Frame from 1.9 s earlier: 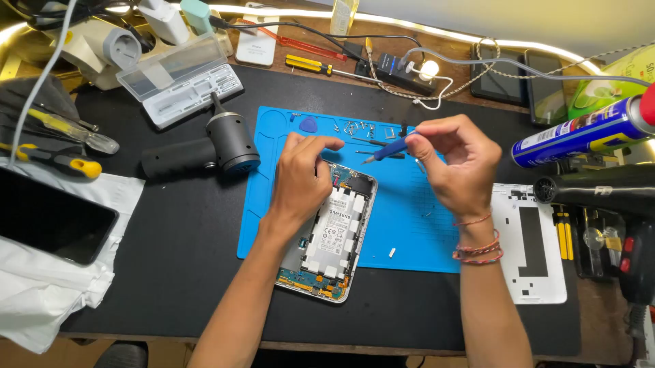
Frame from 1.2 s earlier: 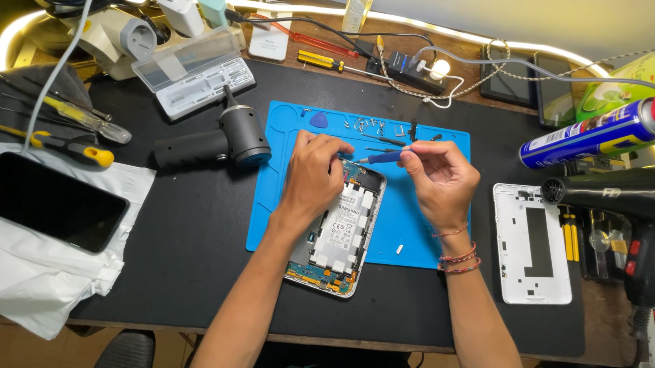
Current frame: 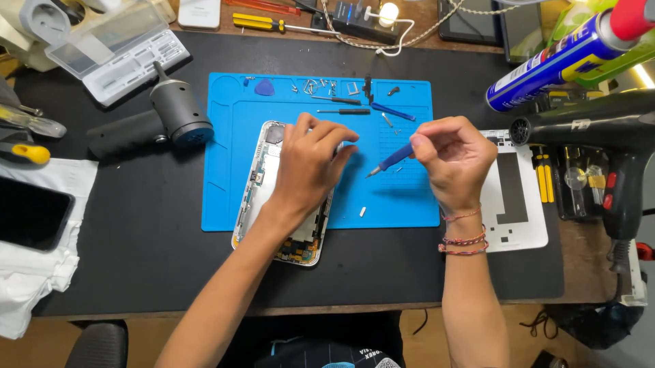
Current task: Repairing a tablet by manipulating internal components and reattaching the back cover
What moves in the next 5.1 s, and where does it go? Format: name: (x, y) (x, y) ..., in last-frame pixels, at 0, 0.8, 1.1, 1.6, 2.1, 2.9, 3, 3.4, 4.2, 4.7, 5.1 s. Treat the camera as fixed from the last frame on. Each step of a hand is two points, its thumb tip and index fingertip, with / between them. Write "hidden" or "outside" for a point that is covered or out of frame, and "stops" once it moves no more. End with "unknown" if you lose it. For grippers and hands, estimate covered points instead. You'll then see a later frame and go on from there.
blue precision screwdriver: (399, 156) (362, 191) (373, 176) (381, 165) (386, 161) (386, 161) (385, 160) (386, 154) (274, 98) stops
tiny silver screw: hidden (343, 217) (343, 201) (344, 190) (346, 183) (346, 182) (345, 182) (345, 170) hidden hidden hidden
left hand: (351, 148)/(354, 140) (321, 159)/(327, 159) (330, 198)/(338, 191) (341, 190)/(340, 191) (342, 181)/(339, 184) (340, 179)/(340, 184) (339, 180)/(338, 184) (327, 174)/(324, 157) (252, 117)/(274, 106) stops
right hand: (411, 131)/(421, 132) (367, 170)/(374, 164) (382, 150)/(391, 150) (398, 136)/(407, 139) (406, 134)/(413, 136) (405, 135)/(413, 136) (405, 135)/(413, 136) (409, 131)/(419, 134) (272, 83)/(288, 80) (271, 83)/(286, 81) (266, 88)/(287, 87)

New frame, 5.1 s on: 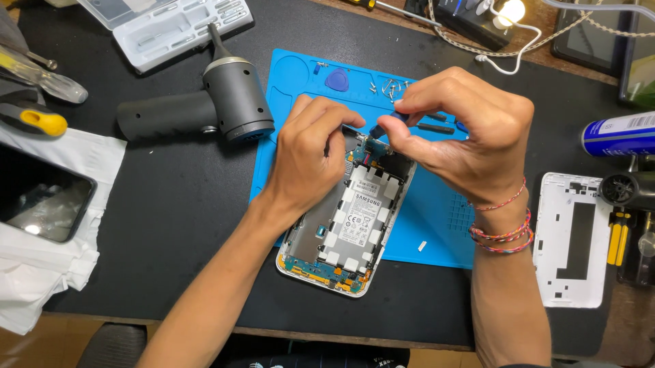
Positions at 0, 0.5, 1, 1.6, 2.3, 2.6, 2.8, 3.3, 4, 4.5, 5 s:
blue precision screwdriver: (380, 130) (390, 127) (395, 124) (399, 122) (386, 126) (388, 123) (396, 122) (393, 123) (385, 130) (396, 126) (399, 133)
left hand: (331, 125)/(361, 124) (382, 134)/(384, 122) (401, 134)/(384, 125) (400, 135)/(387, 126) (374, 132)/(376, 128) (389, 133)/(390, 117) (379, 134)/(393, 118) (379, 132)/(387, 117) (375, 139)/(388, 124) (375, 138)/(389, 123) (374, 141)/(389, 112)
right hand: (377, 110)/(406, 114) (384, 133)/(391, 104) (374, 140)/(404, 115) (369, 137)/(398, 114) (390, 121)/(384, 118) (369, 135)/(395, 115) (386, 122)/(389, 111) (383, 126)/(384, 108) (386, 124)/(387, 119) (388, 127)/(388, 113) (391, 118)/(417, 115)

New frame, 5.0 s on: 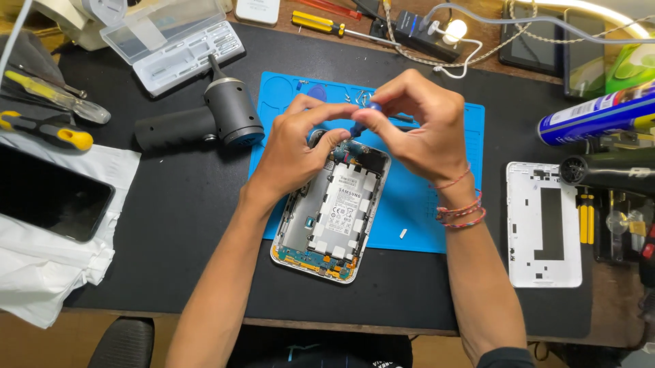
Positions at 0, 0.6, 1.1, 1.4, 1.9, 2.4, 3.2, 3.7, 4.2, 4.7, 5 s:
blue precision screwdriver: (362, 123) (481, 167) (488, 178) (499, 171) (514, 163) (505, 164) (498, 164) (491, 166) (481, 168) stops
left hand: (347, 135)/(357, 110) (413, 169)/(435, 174) (388, 164)/(417, 169) (391, 169)/(414, 175) (394, 175)/(413, 178) (410, 208)/(430, 214) (408, 202)/(425, 207) (404, 200)/(423, 204) stops
right hand: (354, 111)/(375, 107) (511, 146)/(516, 148) (512, 152)/(519, 157) (525, 146)/(535, 150) (544, 143)/(548, 152) (530, 144)/(536, 152) (523, 148)/(531, 153) (514, 148)/(521, 153) (499, 150)/(509, 154) stops

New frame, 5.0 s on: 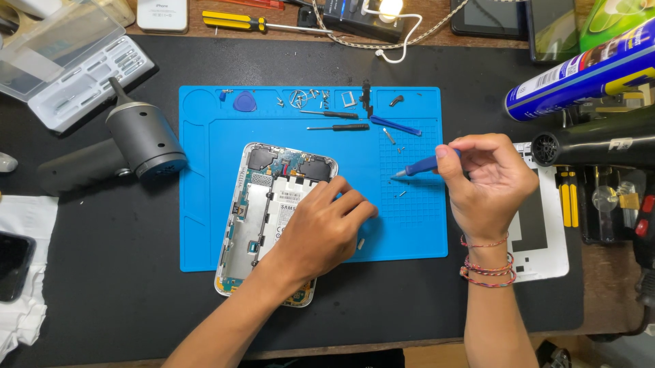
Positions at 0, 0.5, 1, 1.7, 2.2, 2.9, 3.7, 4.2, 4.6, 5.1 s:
blue precision screwdriver: (424, 166) (423, 167) (419, 171) (411, 168) (408, 168) (406, 169) (403, 171) (399, 168) (396, 170) (384, 218)
tiny silver screw: (390, 178) (389, 181) (377, 188) (365, 182) (359, 181) (358, 183) stops
left hand: (347, 207)/(368, 213) (349, 207)/(367, 211) (375, 203)/(368, 189) (355, 186)/(359, 181) (353, 183)/(353, 172) (353, 184)/(352, 175) (353, 186)/(352, 177) (351, 185)/(347, 180) (347, 182)/(345, 179) (350, 187)/(352, 183)
right hand: (442, 145)/(452, 146) (440, 145)/(451, 146) (445, 146)/(452, 147) (447, 143)/(450, 146) (435, 144)/(439, 143) (430, 145)/(437, 145) (422, 147)/(433, 144) (421, 158)/(432, 144) (421, 160)/(423, 145) (371, 182)/(373, 173)

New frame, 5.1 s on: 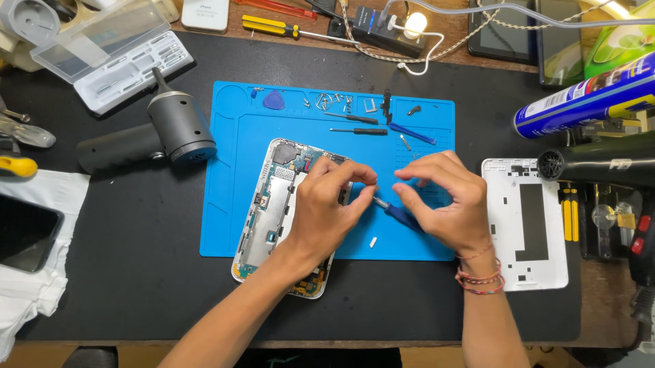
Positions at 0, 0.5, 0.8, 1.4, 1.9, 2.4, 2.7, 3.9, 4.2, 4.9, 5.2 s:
blue precision screwdriver: (402, 216) (422, 204) (424, 193) (424, 191) (425, 191) (422, 190) (423, 190) (424, 191) (426, 193) (434, 169) (393, 154)
tiny silver screw: (375, 182) (377, 182) (378, 182) (377, 183) (377, 184) (377, 183) (377, 183) (379, 186) (383, 189) (382, 173) (356, 170)
left hand: (371, 185)/(374, 181) (371, 181)/(372, 178) (373, 181)/(375, 178) (372, 182)/(376, 178) (371, 183)/(375, 178) (370, 182)/(373, 179) (369, 182)/(374, 180) (370, 185)/(376, 182) (371, 189)/(379, 188) (355, 179)/(360, 163) (308, 155)/(319, 145)
right hand: (392, 181)/(395, 173) (407, 201)/(410, 198) (408, 191)/(410, 188) (408, 188)/(411, 185) (409, 189)/(412, 186) (407, 189)/(412, 184) (409, 187)/(414, 185) (410, 188)/(411, 185) (410, 191)/(411, 187) (426, 169)/(432, 160) (381, 158)/(387, 140)

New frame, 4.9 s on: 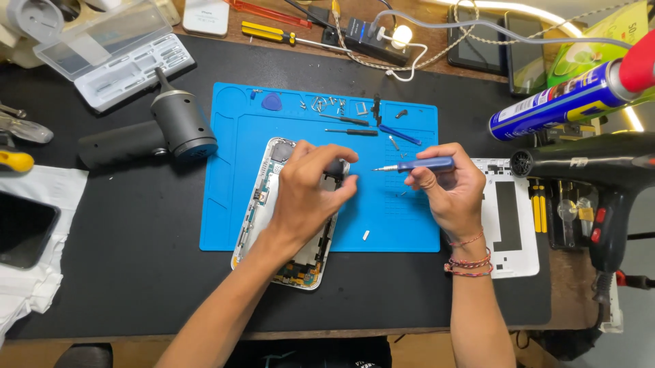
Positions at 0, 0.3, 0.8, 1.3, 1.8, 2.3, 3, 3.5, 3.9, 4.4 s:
blue precision screwdriver: (422, 165) (388, 149) (365, 137) (359, 140) (353, 144) (350, 148) (351, 146) (350, 148) (351, 147) (344, 145)
tiny silver screw: (375, 170) (352, 165) hidden hidden hidden hidden hidden hidden hidden hidden
left hand: (349, 174)/(355, 159) (306, 152)/(317, 143) (306, 151)/(318, 147) (304, 151)/(318, 149) (331, 159)/(337, 144) (343, 159)/(354, 140) (342, 152)/(350, 145) (345, 156)/(352, 141) (353, 153)/(356, 129) (351, 153)/(347, 114)
right hand: (414, 165)/(419, 158) (375, 153)/(381, 138) (352, 142)/(353, 138) (345, 145)/(346, 140) (338, 153)/(346, 144) (360, 142)/(347, 139) (351, 139)/(342, 134) (349, 146)/(341, 136) (339, 155)/(351, 140) (340, 153)/(341, 140)

